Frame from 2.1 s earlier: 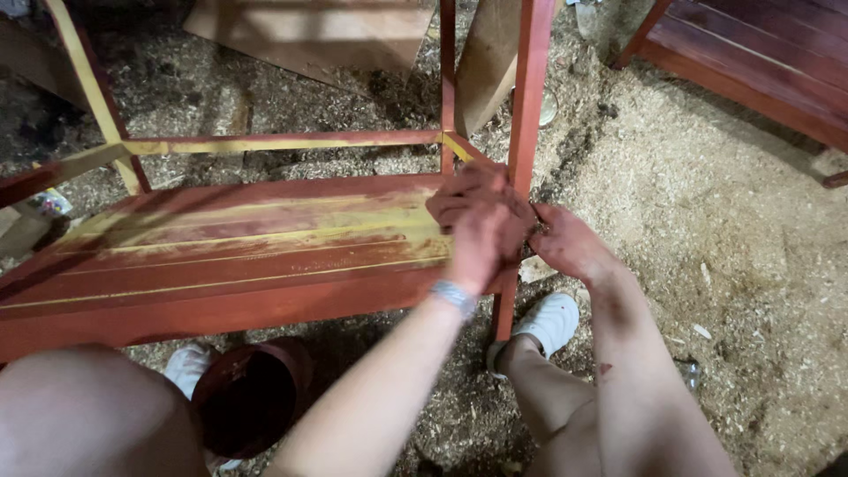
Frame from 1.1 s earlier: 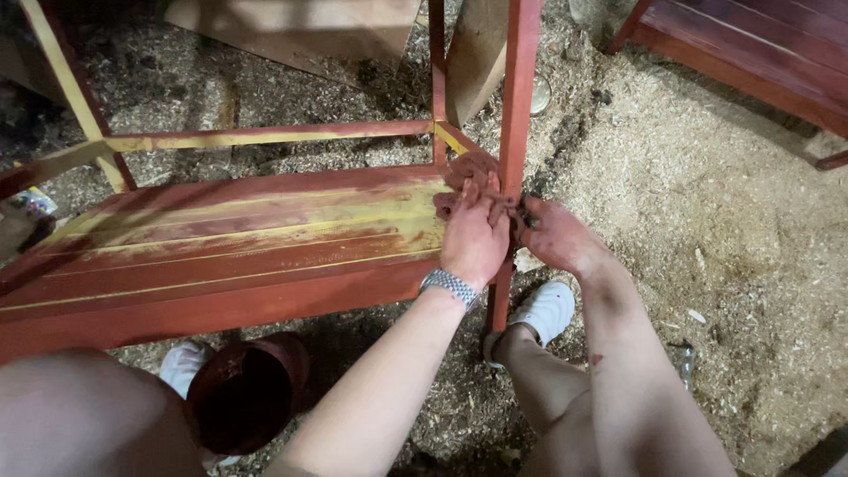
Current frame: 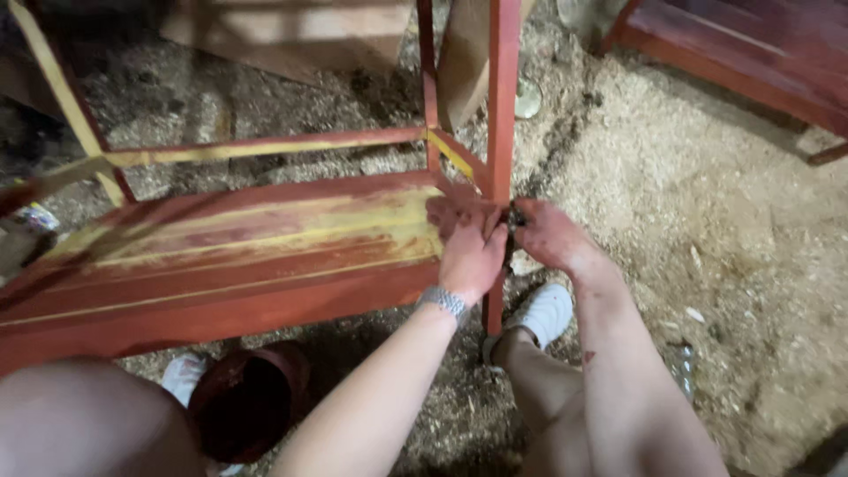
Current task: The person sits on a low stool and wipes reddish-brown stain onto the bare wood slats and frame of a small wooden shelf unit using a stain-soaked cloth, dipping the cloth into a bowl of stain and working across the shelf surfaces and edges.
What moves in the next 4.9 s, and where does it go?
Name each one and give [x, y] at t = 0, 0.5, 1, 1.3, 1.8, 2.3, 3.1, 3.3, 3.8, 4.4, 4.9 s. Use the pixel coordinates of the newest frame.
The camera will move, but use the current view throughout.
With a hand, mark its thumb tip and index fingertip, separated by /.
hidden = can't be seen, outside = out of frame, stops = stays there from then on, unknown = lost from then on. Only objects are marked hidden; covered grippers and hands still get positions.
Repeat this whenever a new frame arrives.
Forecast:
reddish-brown stain-soaked cloth: [464, 215] [492, 141] [462, 159] [430, 169] [545, 25] [547, 55] [528, 200] [482, 227] [368, 241] [414, 239] [487, 221]
left hand: [501, 228]/[494, 211] [472, 117]/[489, 111] [416, 104]/[458, 69] [403, 115]/[386, 76] [332, 217]/[335, 197] [332, 198]/[335, 193] [329, 280]/[330, 267] [322, 304]/[322, 254] [283, 294]/[275, 235] [285, 302]/[286, 226] [293, 305]/[295, 218]
right hand: [524, 236]/[513, 213] [525, 217]/[522, 209] [535, 159]/[488, 114] [449, 143]/[438, 112] outside [522, 81]/[590, 17] [513, 220]/[519, 177] [470, 244]/[485, 203] [323, 276]/[333, 261] [366, 268]/[381, 264] [476, 232]/[493, 226]

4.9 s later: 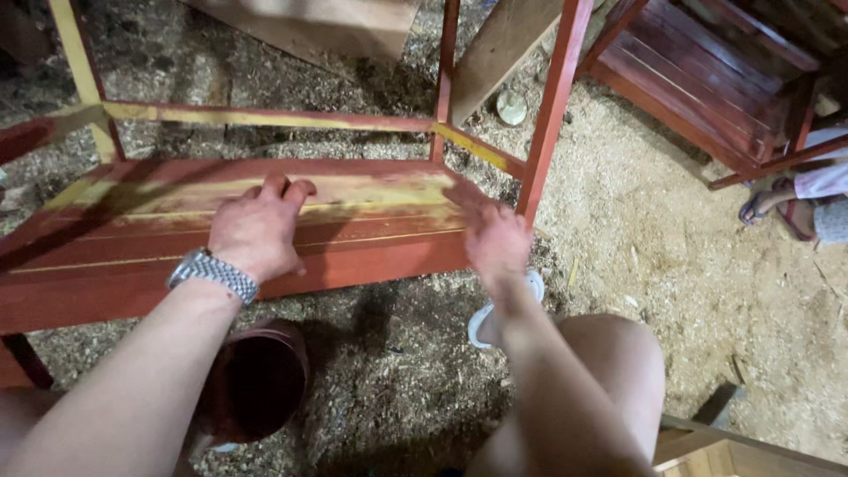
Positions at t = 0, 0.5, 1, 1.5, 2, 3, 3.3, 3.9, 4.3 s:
reddish-brown stain-soaked cloth: [480, 212] [429, 221] [486, 211] [506, 181] [486, 214] [475, 203] [358, 219] [351, 200] [309, 204]
left hand: [303, 280]/[306, 194] [292, 281]/[307, 190] [296, 281]/[312, 185] [295, 281]/[312, 184] [305, 282]/[317, 180] [316, 279]/[320, 171] [313, 269]/[318, 171] [284, 146]/[335, 161] [294, 297]/[289, 305]
right hand: [469, 221]/[484, 217] [455, 242]/[458, 238] [480, 221]/[492, 202] [522, 166]/[523, 153] [492, 230]/[504, 214] [471, 215]/[478, 218] [341, 254]/[335, 243] [342, 254]/[360, 169] [269, 238]/[291, 200]

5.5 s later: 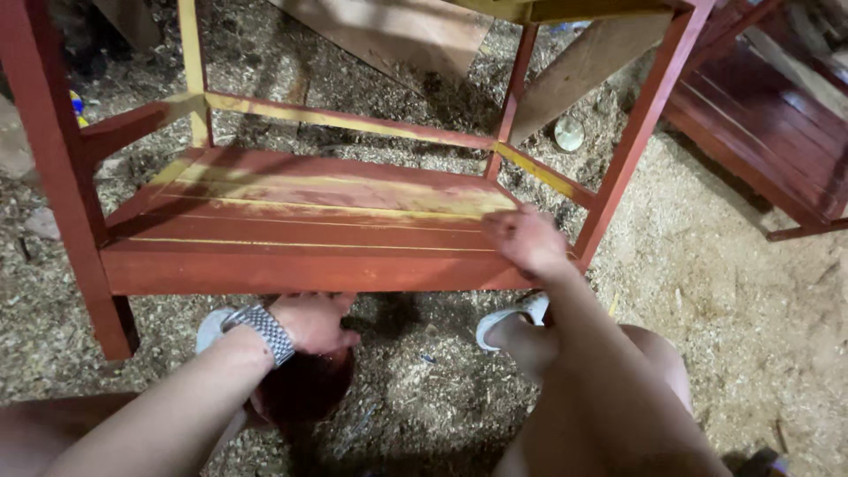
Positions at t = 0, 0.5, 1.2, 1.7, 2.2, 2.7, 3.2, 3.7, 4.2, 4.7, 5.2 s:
reddish-brown stain-soaked cloth: [510, 232] [408, 236] [408, 228] [399, 231] [517, 219] [481, 222] [400, 222] [479, 216] [398, 207] [339, 210] [409, 211]
left hand: [355, 341]/[351, 283] [346, 343]/[346, 282] [351, 271]/[342, 254] [331, 278]/[324, 221] [328, 281]/[342, 216] [320, 282]/[344, 214] [317, 283]/[333, 261] [313, 275]/[319, 219] [298, 272]/[285, 246] [301, 270]/[299, 255] [304, 267]/[307, 255]
right hand: [484, 236]/[490, 232] [392, 252]/[394, 228] [401, 244]/[392, 226] [384, 242]/[383, 223] [508, 226]/[500, 218] [472, 222]/[464, 211] [394, 228]/[381, 218] [470, 211]/[460, 219] [385, 216]/[371, 203] [343, 228]/[335, 217] [397, 223]/[388, 209]

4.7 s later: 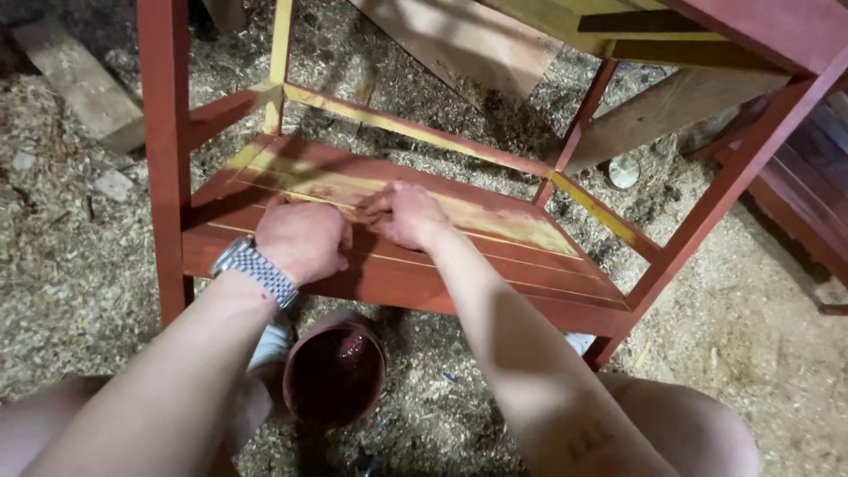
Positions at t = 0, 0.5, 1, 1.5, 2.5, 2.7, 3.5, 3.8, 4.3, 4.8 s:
reddish-brown stain-soaked cloth: [382, 212] [449, 224] [561, 253] [390, 245] [442, 266] [557, 290] [484, 284] [496, 284] [296, 219] [396, 241]
left hand: [342, 268]/[342, 252] [344, 265]/[348, 253] [335, 257]/[337, 248] [337, 239]/[337, 217] [260, 168]/[251, 156] [273, 185]/[266, 173] [198, 128]/[199, 115] [181, 143]/[191, 125] [196, 131]/[205, 125] [227, 152]/[242, 140]
right hand: [383, 231]/[376, 218] [435, 233]/[428, 219] [533, 251]/[532, 239] [381, 279]/[377, 244] [429, 291]/[420, 275] [530, 290]/[541, 274] [459, 291]/[459, 270] [480, 284]/[499, 265] [286, 281]/[265, 259] [376, 288]/[357, 263]

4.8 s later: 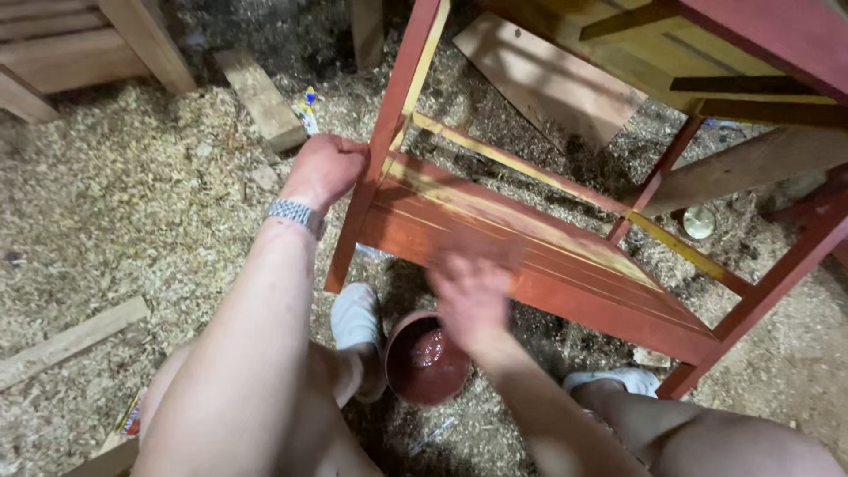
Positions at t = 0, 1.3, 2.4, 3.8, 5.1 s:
reddish-brown stain-soaked cloth: [473, 257] [483, 268] [492, 233] [504, 245] [467, 232]
left hand: [357, 159]/[368, 151] [364, 148]/[345, 166] [367, 172]/[341, 169] [373, 168]/[344, 164] [382, 162]/[355, 160]
right hand: [449, 297]/[435, 272] [461, 298]/[448, 276] [477, 250]/[472, 231] [488, 251]/[480, 240] [442, 243]/[446, 228]

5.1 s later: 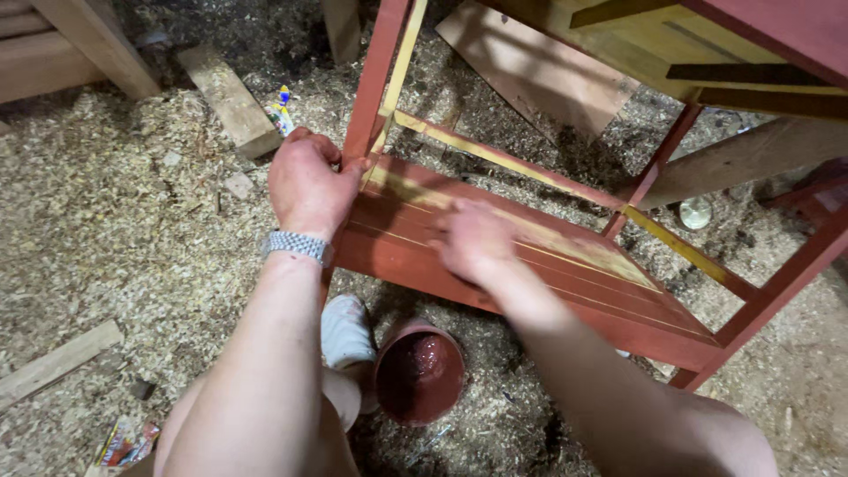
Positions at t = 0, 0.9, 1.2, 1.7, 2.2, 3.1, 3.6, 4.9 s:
reddish-brown stain-soaked cloth: [457, 235] [411, 224] [414, 227] [373, 217] [365, 220] [430, 234] [512, 263] [538, 259]
left hand: [364, 166]/[334, 166] [371, 170]/[338, 171] [372, 169]/[340, 168] [359, 167]/[328, 166] [351, 167]/[315, 165] [422, 159]/[405, 123] [401, 230]/[397, 212] [417, 243]/[410, 231]
right hand: [432, 247]/[435, 230] [397, 236]/[403, 217] [399, 233]/[402, 216] [362, 231]/[366, 214] [354, 230]/[361, 210] [423, 248]/[430, 235] [498, 258]/[504, 256] [531, 272]/[518, 255]

